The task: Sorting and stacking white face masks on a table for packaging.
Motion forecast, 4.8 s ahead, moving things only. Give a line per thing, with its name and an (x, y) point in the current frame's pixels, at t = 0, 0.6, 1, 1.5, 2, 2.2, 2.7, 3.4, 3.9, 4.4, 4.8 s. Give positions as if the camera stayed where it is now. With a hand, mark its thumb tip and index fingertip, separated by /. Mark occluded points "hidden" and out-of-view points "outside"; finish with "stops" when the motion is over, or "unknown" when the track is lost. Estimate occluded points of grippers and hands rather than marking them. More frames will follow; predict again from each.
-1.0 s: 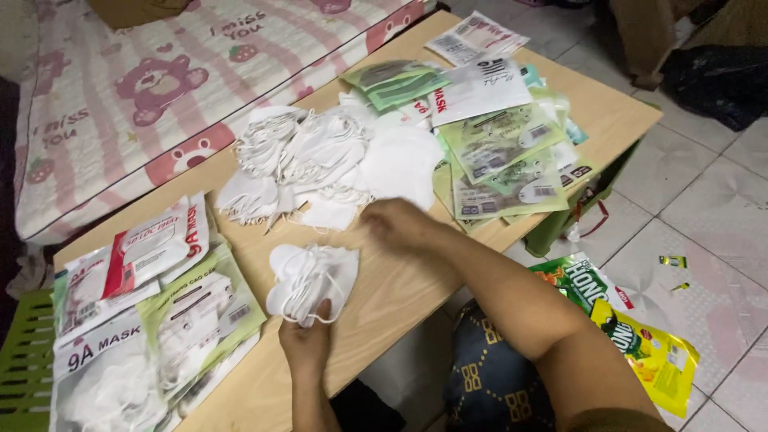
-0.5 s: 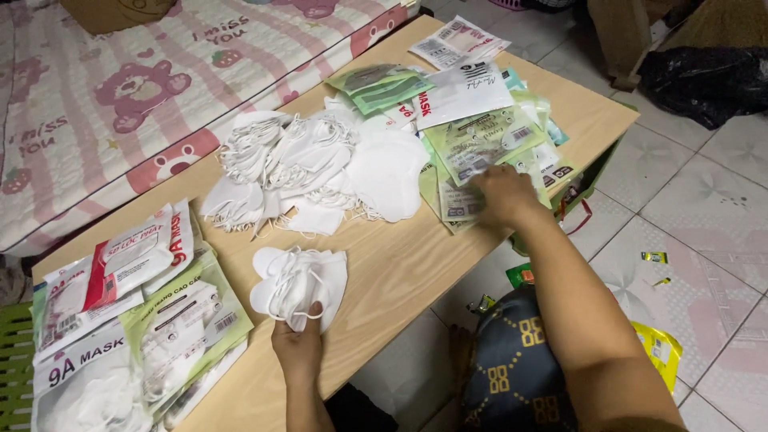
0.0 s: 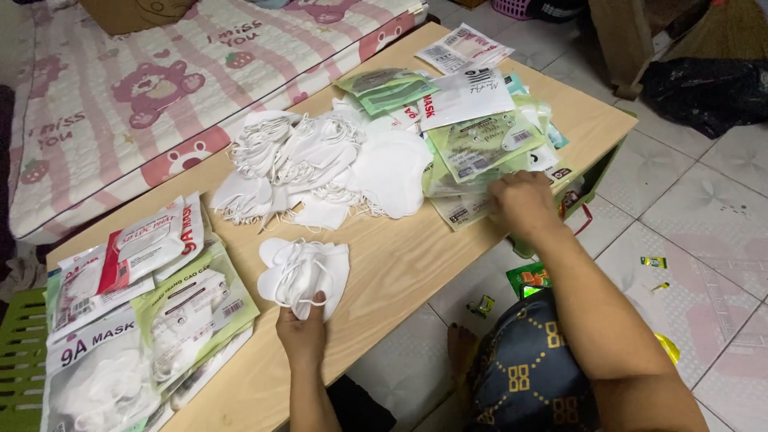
stack of white face masks: (304, 276) (239, 294) (368, 192) (357, 215) (328, 278) (339, 274) (349, 269) (357, 269) (362, 273) (342, 279) (345, 272)
light green translucent mask pouch: (478, 180) (356, 256) (354, 266) (333, 277) (307, 262) (309, 271) (294, 277) (306, 265) (308, 256) (315, 250) (312, 250)
left hand: (319, 292)/(307, 285) (275, 305)/(255, 297) (359, 285)/(344, 274) (391, 254)/(362, 242) (372, 271)/(354, 263) (356, 290)/(339, 285) (316, 293)/(313, 294) (318, 285)/(313, 280) (314, 280)/(308, 271) (317, 273)/(317, 260) (323, 273)/(319, 260)
right hand: (498, 201)/(495, 203) (328, 263)/(311, 249) (374, 191)/(381, 189) (370, 194)/(387, 184) (341, 268)/(342, 243) (357, 264)/(355, 239) (353, 279)/(342, 267) (333, 296)/(328, 285) (365, 264)/(389, 229) (351, 257)/(351, 238) (340, 273)/(344, 249)

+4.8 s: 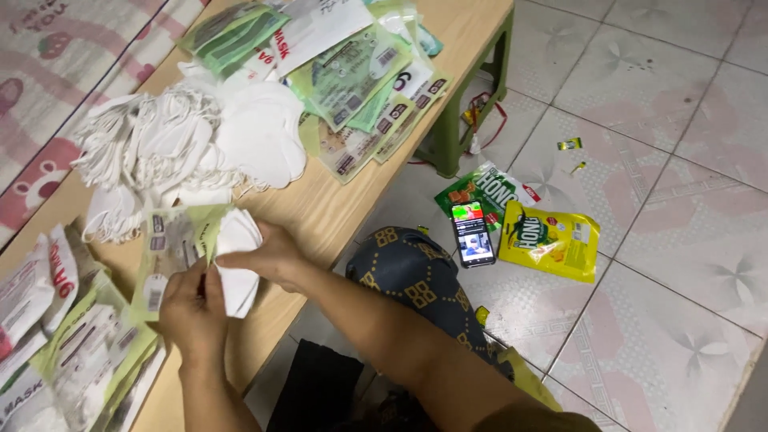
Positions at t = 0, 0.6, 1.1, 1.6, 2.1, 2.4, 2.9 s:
stack of white face masks: (233, 262) (201, 272) (194, 302) (250, 380) (230, 406) (252, 405) outside
light green translucent mask pouch: (180, 254) (188, 273) (213, 296) (250, 367) (216, 395) (237, 395) outside
left hand: (210, 271)/(202, 258) (234, 275)/(234, 272) (239, 306)/(221, 291) (216, 378)/(204, 359) outside outside outside
right hand: (221, 268)/(230, 236) (231, 282)/(236, 268) (230, 268)/(219, 261) (213, 295)/(209, 289) (223, 336)/(224, 332) (227, 328)/(233, 327) (352, 367)/(351, 366)

